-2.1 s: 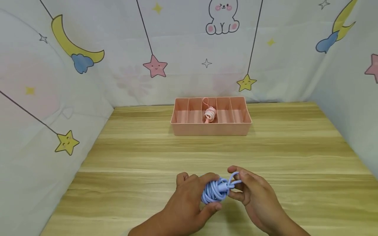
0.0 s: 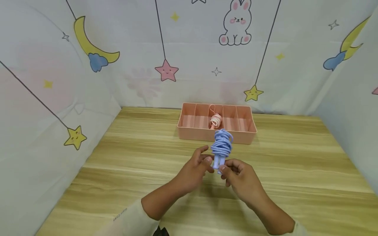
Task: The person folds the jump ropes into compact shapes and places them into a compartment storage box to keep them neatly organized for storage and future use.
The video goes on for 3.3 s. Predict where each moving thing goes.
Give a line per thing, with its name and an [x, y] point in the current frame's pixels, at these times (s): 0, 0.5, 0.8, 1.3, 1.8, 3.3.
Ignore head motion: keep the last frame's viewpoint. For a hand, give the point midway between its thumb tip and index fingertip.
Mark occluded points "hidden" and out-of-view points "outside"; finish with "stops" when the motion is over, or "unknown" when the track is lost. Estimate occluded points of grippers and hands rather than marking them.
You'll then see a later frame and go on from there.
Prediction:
coiled blue jump rope: [221, 148] [233, 133] [237, 125] [238, 117] [234, 112] [229, 122]
right hand: [217, 167] [228, 150] [232, 141] [235, 130] [231, 125] [230, 129]

